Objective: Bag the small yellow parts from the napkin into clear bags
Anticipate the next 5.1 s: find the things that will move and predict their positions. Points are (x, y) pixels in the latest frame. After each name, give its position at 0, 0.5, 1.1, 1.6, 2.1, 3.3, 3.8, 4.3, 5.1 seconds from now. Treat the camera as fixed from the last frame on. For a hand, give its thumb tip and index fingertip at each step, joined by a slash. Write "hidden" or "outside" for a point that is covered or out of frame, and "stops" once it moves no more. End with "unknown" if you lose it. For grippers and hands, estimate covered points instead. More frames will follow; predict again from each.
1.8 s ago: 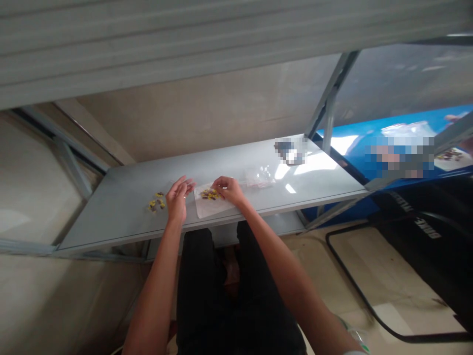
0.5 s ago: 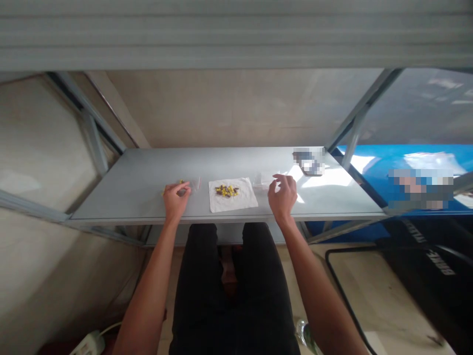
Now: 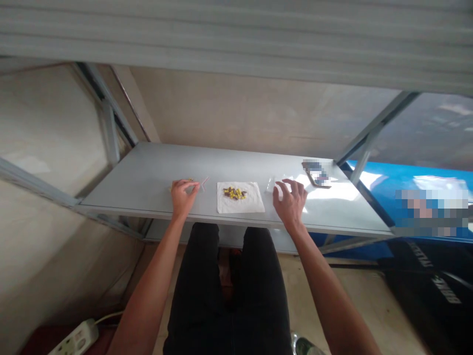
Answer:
small clear zip bag: (198, 185) (203, 188) (201, 192) (203, 194) (203, 185) (229, 184) (230, 184) (231, 184) (227, 182)
left hand: (199, 184)/(199, 185) (203, 189)/(205, 189) (205, 192)/(206, 195) (202, 190)/(204, 192) (198, 183)/(199, 178) (224, 183)/(222, 176) (224, 181)/(225, 175) unknown
right hand: (275, 188)/(273, 185) (209, 182)/(211, 187) (207, 187)/(205, 194) (211, 191)/(212, 193) (211, 185)/(204, 174) (241, 183)/(240, 183) (243, 183)/(242, 187) (243, 182)/(245, 185) (241, 183)/(240, 185)

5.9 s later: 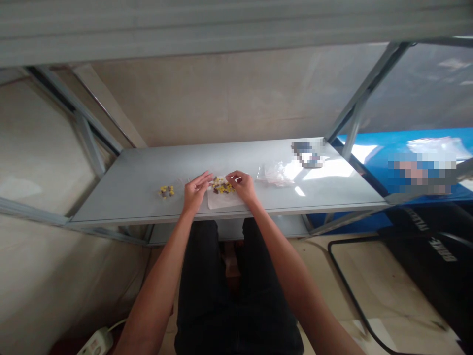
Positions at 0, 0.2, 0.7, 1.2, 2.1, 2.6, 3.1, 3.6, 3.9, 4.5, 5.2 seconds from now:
small clear zip bag: (219, 180) (219, 180) (220, 180) (263, 176) hidden hidden hidden hidden hidden hidden hidden
small clear zip bag: hidden hidden hidden hidden (182, 192) (186, 195) (186, 193) (186, 191) (186, 191) (178, 187) (214, 176)
left hand: (211, 182)/(209, 171) (213, 183)/(210, 170) (214, 184)/(211, 170) (191, 186)/(195, 181) (182, 190)/(186, 188) (187, 193)/(187, 190) (187, 191)/(186, 201) (187, 192)/(186, 200) (188, 192)/(186, 201) (169, 185)/(174, 183) (208, 177)/(204, 166)
right hand: (227, 177)/(226, 179) (227, 178)/(226, 179) (228, 177)/(226, 178) (266, 166)/(264, 165) (190, 190)/(190, 193) (193, 191)/(191, 196) (193, 192)/(192, 197) (191, 192)/(190, 197) (190, 193)/(191, 201) (188, 184)/(185, 175) (226, 177)/(226, 175)

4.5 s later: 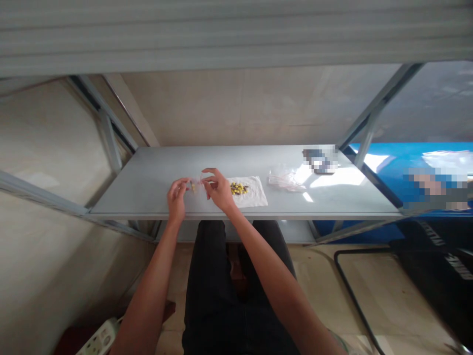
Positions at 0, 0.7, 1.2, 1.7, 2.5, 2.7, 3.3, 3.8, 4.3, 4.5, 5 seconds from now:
small clear zip bag: (194, 185) (229, 177) (239, 179) hidden hidden hidden hidden hidden hidden hidden hidden
small clear zip bag: hidden hidden hidden hidden (199, 187) (200, 187) (205, 188) (207, 188) (200, 187) (201, 177) (229, 176)
left hand: (187, 183)/(190, 182) (223, 177)/(220, 167) (213, 183)/(213, 174) (201, 184)/(199, 178) (200, 186)/(201, 186) (203, 188)/(204, 191) (205, 187)/(205, 192) (204, 190)/(202, 197) (196, 186)/(196, 188) (195, 179)/(195, 176) (222, 179)/(218, 174)
right hand: (205, 183)/(203, 174) (241, 178)/(240, 177) (245, 176)/(245, 178) unknown

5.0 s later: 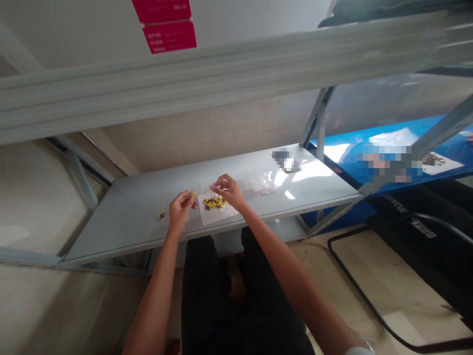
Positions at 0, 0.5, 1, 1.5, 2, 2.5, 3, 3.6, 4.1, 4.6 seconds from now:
small clear zip bag: (202, 192) (212, 196) (215, 193) (239, 189) hidden hidden hidden hidden hidden hidden
small clear zip bag: (163, 214) (163, 214) (163, 214) (181, 207) (184, 208) (186, 207) (184, 209) (186, 207) (183, 202) (209, 194)
left hand: (196, 197)/(193, 192) (201, 195)/(197, 186) (196, 199)/(193, 189) (184, 206)/(182, 202) (183, 209)/(182, 206) (187, 210)/(184, 208) (188, 212)/(188, 214) (181, 209)/(183, 210) (178, 204)/(181, 200) (201, 188)/(199, 190)
right hand: (212, 188)/(215, 184) (220, 192)/(220, 192) (223, 188)/(223, 189) (234, 184)/(232, 181) (185, 206)/(186, 210) (186, 206)/(189, 209) (188, 208)/(188, 215) (188, 209)/(191, 204) (190, 198)/(185, 194) (218, 192)/(217, 192)

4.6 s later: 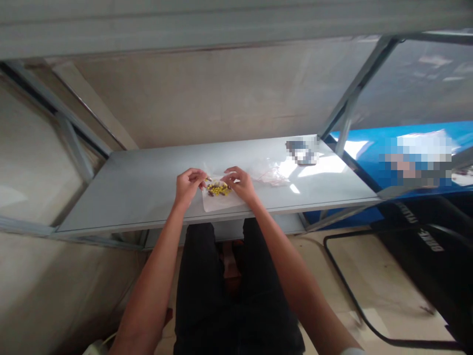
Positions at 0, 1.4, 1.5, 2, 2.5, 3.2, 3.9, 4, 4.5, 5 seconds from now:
small clear zip bag: (214, 180) (252, 175) hidden hidden hidden hidden hidden hidden hidden hidden
small clear zip bag: hidden hidden hidden (266, 178) (212, 180) (206, 187) (195, 191) stops
left hand: (206, 173)/(203, 174) (191, 188)/(195, 184) (189, 190)/(194, 188) (188, 192)/(193, 191) (207, 182)/(204, 179) (202, 188)/(203, 180) (195, 185)/(194, 181) (192, 184)/(193, 182) (196, 185)/(196, 183) (192, 183)/(198, 186)
right hand: (224, 179)/(223, 178) (259, 177)/(259, 163) (253, 180)/(251, 171) (264, 178)/(260, 170) (220, 175)/(218, 163) (224, 186)/(220, 188) (221, 183)/(212, 174) (233, 177)/(226, 171) (233, 182)/(230, 182) (235, 181)/(230, 181)

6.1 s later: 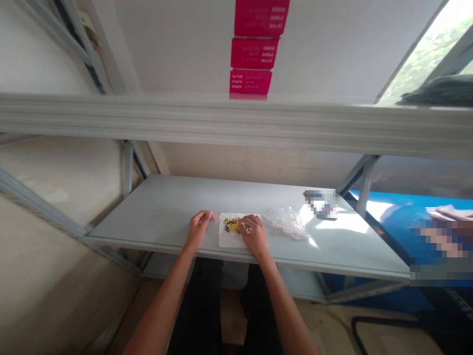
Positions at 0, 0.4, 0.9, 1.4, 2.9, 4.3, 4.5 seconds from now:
small clear zip bag: (212, 223) (214, 222) (222, 229) stops
left hand: (212, 213)/(214, 218) (217, 218)/(215, 218) (227, 226)/(226, 225) (222, 220)/(225, 225) (226, 224)/(225, 229) (223, 222)/(224, 226) (220, 219)/(222, 222)
right hand: (240, 222)/(235, 224) (238, 224)/(234, 226) (231, 227)/(226, 229) (234, 224)/(232, 221) (230, 225)/(228, 222) (229, 224)/(225, 223) (234, 223)/(232, 218)

